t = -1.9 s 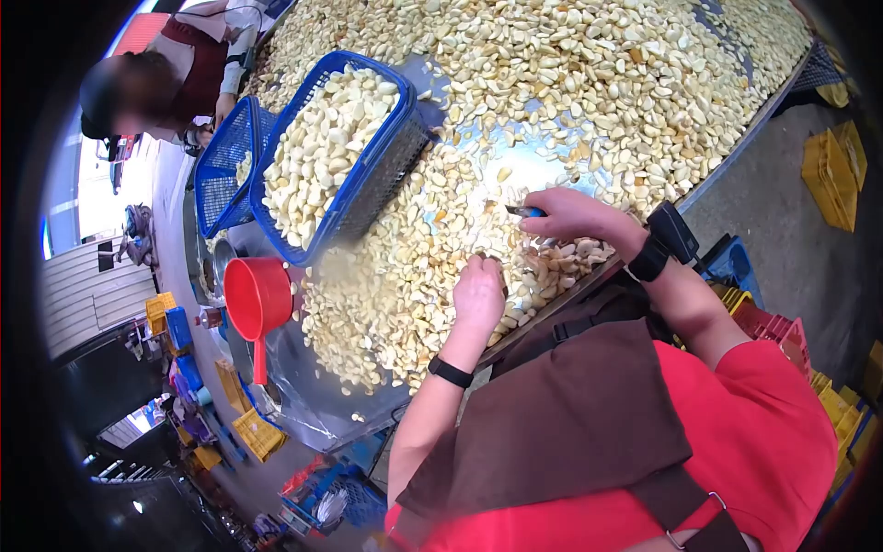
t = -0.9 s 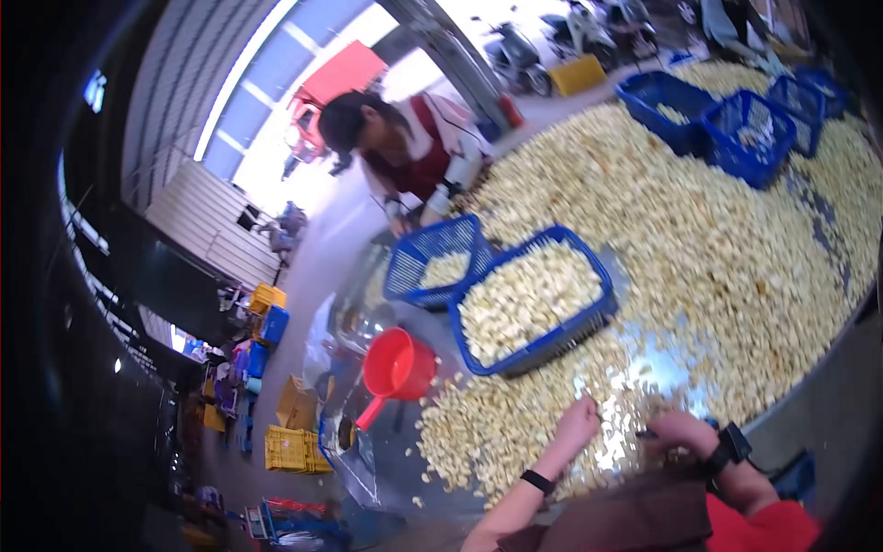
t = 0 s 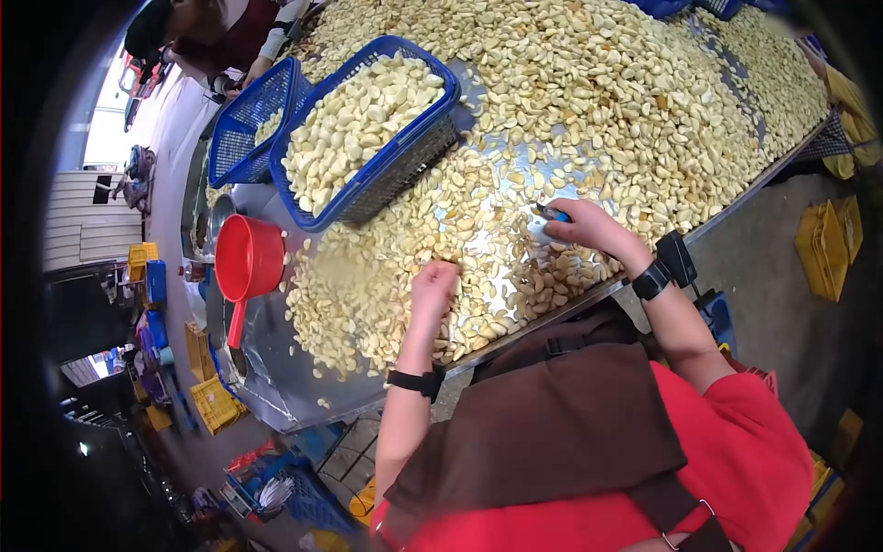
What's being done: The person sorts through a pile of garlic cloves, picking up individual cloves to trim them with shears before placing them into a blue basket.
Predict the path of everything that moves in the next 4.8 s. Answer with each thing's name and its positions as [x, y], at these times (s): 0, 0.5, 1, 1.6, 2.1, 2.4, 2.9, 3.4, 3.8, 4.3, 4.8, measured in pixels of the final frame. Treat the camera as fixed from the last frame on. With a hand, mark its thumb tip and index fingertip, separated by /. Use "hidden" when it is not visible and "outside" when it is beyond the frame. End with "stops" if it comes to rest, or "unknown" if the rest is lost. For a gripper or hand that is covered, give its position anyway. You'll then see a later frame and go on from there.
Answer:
blue-handled shears: [555, 214] [576, 213] [555, 264] [484, 262] [515, 233] [503, 273] [484, 254] [489, 248] [484, 254] [484, 258] [487, 250]
left hand: [457, 270]/[457, 274] [403, 295]/[394, 274] [439, 264]/[429, 253] [402, 264]/[414, 263] [366, 288]/[367, 283] [448, 265]/[437, 257] [446, 256]/[448, 237] [450, 245]/[452, 239] [455, 250]/[459, 237] [463, 254]/[458, 239] [464, 250]/[458, 237]
right hand: [547, 229]/[550, 216] [569, 224]/[576, 216] [556, 283]/[559, 266] [481, 276]/[467, 242] [506, 254]/[497, 225] [508, 285]/[505, 257] [476, 267]/[456, 233] [479, 261]/[468, 221] [477, 263]/[466, 224] [481, 272]/[464, 232] [481, 262]/[467, 221]

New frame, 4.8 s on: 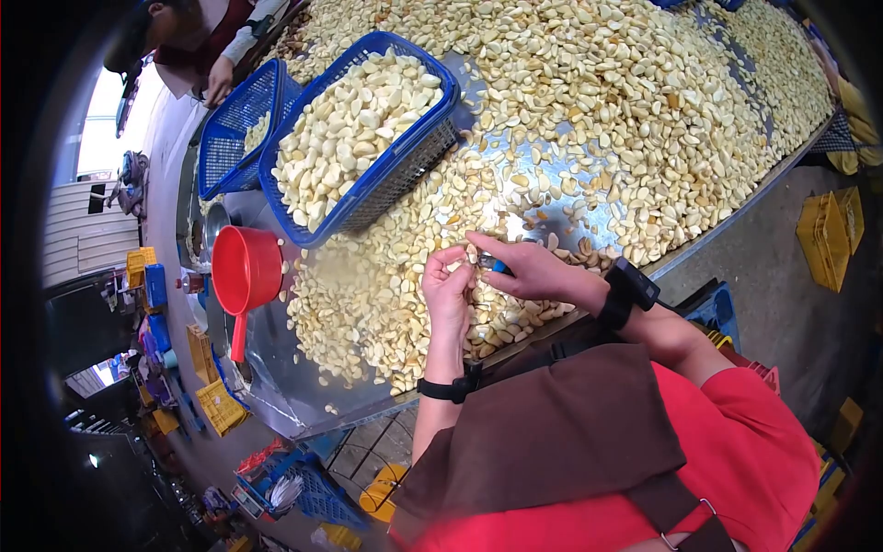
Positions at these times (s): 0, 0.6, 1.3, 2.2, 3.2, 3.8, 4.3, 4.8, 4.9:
blue-handled shears: [494, 265] [552, 269] [543, 203] [545, 205] [488, 250] [490, 258] [637, 170] [642, 166] [612, 166]
garlic clove: hidden hidden hidden hidden [447, 250] [466, 248] hidden hidden hidden
left hand: [469, 264]/[462, 249] [458, 264]/[458, 243] [418, 273]/[420, 268] [445, 256]/[444, 247] [439, 251]/[439, 237] [462, 251]/[445, 237] [405, 162]/[412, 141] [547, 220]/[552, 212] [534, 208]/[532, 191]
right hand: [488, 278]/[471, 234] [514, 238]/[504, 222] [537, 213]/[537, 183] [544, 214]/[547, 193] [482, 266]/[467, 225] [487, 273]/[469, 234] [622, 170]/[621, 133] [640, 171]/[653, 156] [614, 173]/[627, 158]

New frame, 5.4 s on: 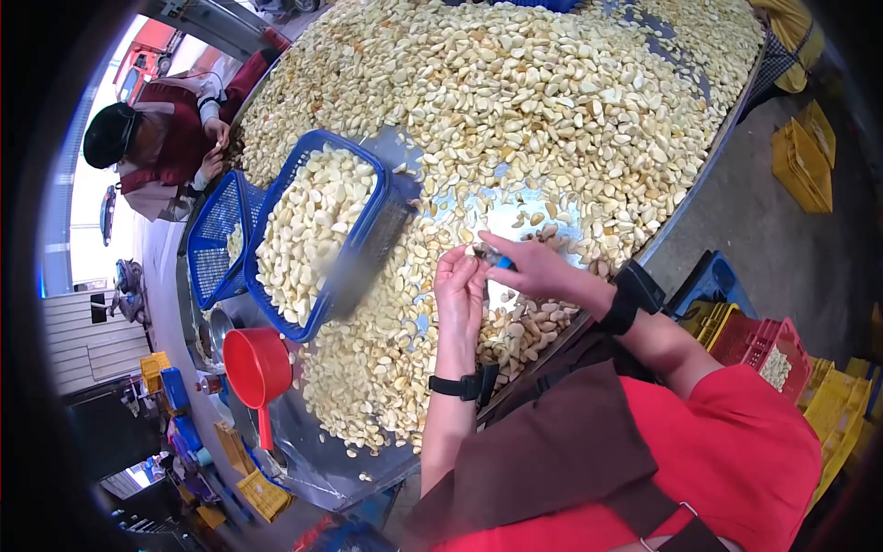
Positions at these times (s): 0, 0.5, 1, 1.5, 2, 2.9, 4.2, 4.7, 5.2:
blue-handled shears: [498, 259] [556, 178] [525, 211] [550, 215] [466, 249] [597, 181] [571, 204] [516, 240] [518, 237]
garlic clove: hidden hidden [449, 249] [377, 232] [435, 240] hidden hidden hidden hidden
left hand: [471, 258]/[461, 246] [465, 254]/[468, 247] [441, 253]/[448, 236] [369, 239]/[374, 222] [439, 241]/[433, 229] [466, 210]/[468, 200] [512, 236]/[514, 216] [480, 224]/[484, 213] [492, 226]/[497, 213]
right hand: [490, 271]/[482, 231] [554, 186]/[560, 158] [518, 222]/[516, 197] [542, 224]/[542, 199] [462, 265]/[449, 216] [584, 180]/[579, 140] [560, 213]/[563, 189] [509, 249]/[506, 209] [510, 248]/[513, 197]

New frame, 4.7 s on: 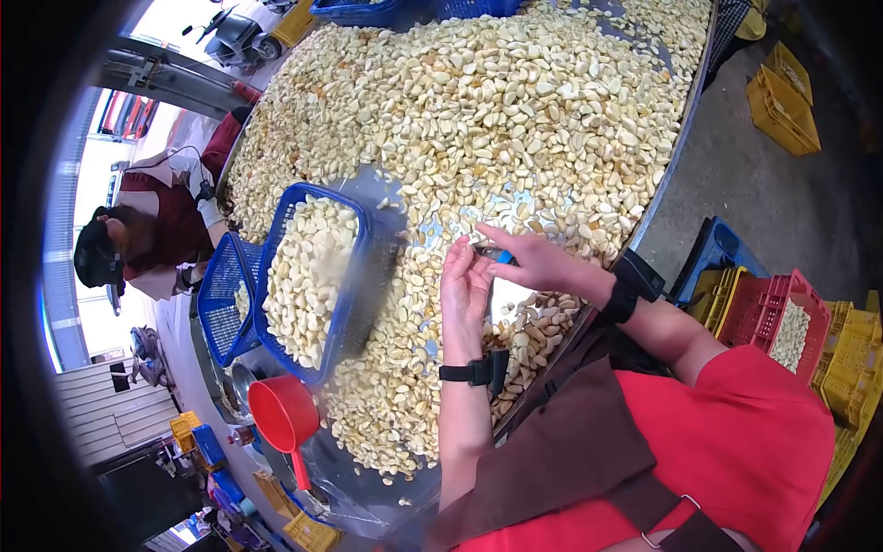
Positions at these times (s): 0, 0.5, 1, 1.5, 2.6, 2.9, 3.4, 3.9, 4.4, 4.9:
blue-handled shears: [498, 255] [500, 252] [538, 256] [484, 261] [557, 198] [579, 173] [521, 227] [503, 259] [548, 236] [570, 184]
left hand: [463, 246]/[466, 235] [475, 246]/[478, 232] [460, 247]/[462, 237] [456, 254]/[454, 242] [491, 236]/[491, 228] [524, 241]/[525, 232] [469, 253]/[465, 241] [481, 252]/[469, 243] [455, 256]/[453, 252] [525, 247]/[531, 234]
right hand: [493, 266]/[483, 227] [494, 265]/[488, 215] [511, 223]/[497, 210] [478, 274]/[468, 221] [547, 207]/[533, 170] [575, 180]/[578, 154] [514, 238]/[493, 206] [496, 271]/[490, 220] [528, 202]/[520, 185] [562, 191]/[555, 154]

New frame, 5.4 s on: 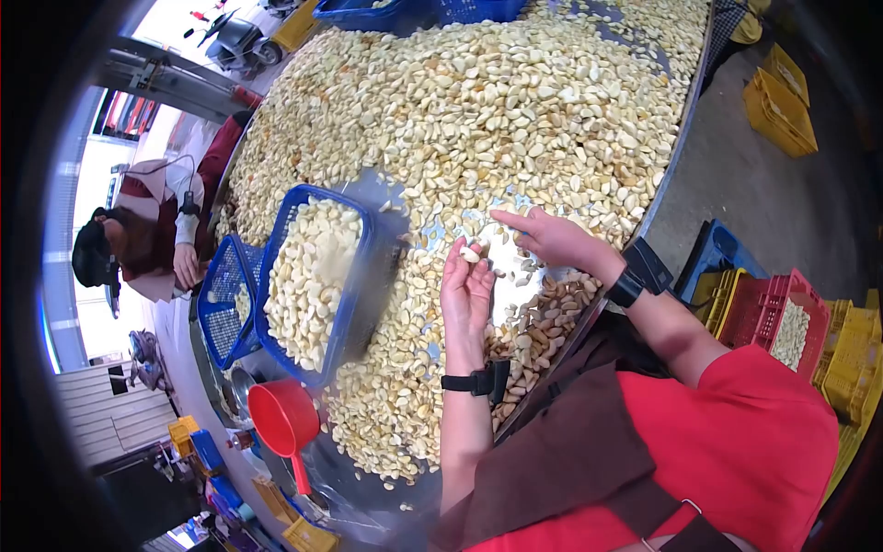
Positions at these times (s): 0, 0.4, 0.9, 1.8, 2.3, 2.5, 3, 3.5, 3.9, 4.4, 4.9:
blue-handled shears: [523, 232] [506, 258] [503, 266] [499, 266] [515, 259] [515, 224] [533, 176] [511, 187] [506, 208] [539, 182] [555, 171]
garlic clove: [469, 255] [480, 255] [481, 261] [474, 266] [454, 266] hidden hidden hidden hidden hidden hidden
left hand: [460, 256]/[459, 239] [478, 262]/[471, 247] [469, 265]/[470, 254] [472, 271]/[454, 255] [453, 273]/[436, 262] [323, 293]/[319, 278] [434, 217]/[432, 210] [426, 230]/[420, 217] [425, 238]/[419, 229] [524, 236]/[526, 227] [518, 259]/[516, 246]
right hand: [522, 245]/[503, 214] [501, 271]/[482, 232] [500, 279]/[480, 244] [493, 280]/[477, 248] [489, 246]/[472, 234] [509, 234]/[489, 200] [528, 186]/[527, 158] [506, 195]/[507, 162] [498, 217]/[482, 183] [530, 191]/[521, 159] [552, 180]/[538, 151]

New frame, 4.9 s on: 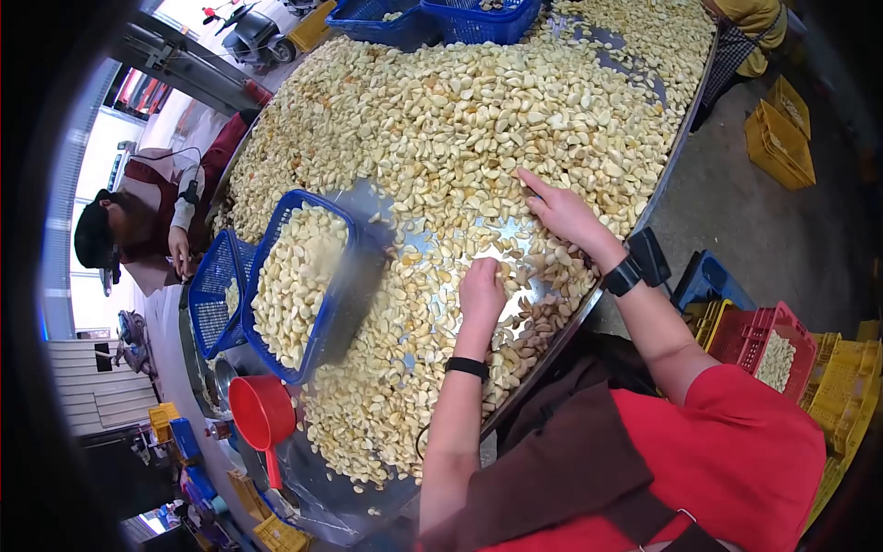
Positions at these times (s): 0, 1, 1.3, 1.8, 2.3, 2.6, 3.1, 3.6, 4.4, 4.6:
blue-handled shears: [535, 196] [466, 359] [468, 365] [481, 325] [459, 290] [509, 202] [517, 198] [504, 224] [535, 193] [530, 200]
garlic clove: hidden [447, 318] [455, 326] [463, 310] [401, 303] hidden hidden hidden hidden hidden
left hand: [495, 278]/[495, 266] [435, 327]/[441, 317] [441, 334]/[446, 318] [454, 313]/[458, 305] [391, 311]/[388, 301] [297, 306]/[288, 284] [460, 235]/[463, 229] [446, 235]/[452, 221] [460, 245]/[456, 222] [453, 243]/[454, 232]
right hand: [532, 205]/[521, 175] [457, 366]/[451, 315] [458, 378]/[453, 324] [471, 336]/[464, 294] [447, 300]/[450, 268] [498, 213]/[507, 200] [502, 198]/[509, 186] [490, 236]/[486, 204] [520, 190]/[514, 162] [513, 201]/[507, 175]

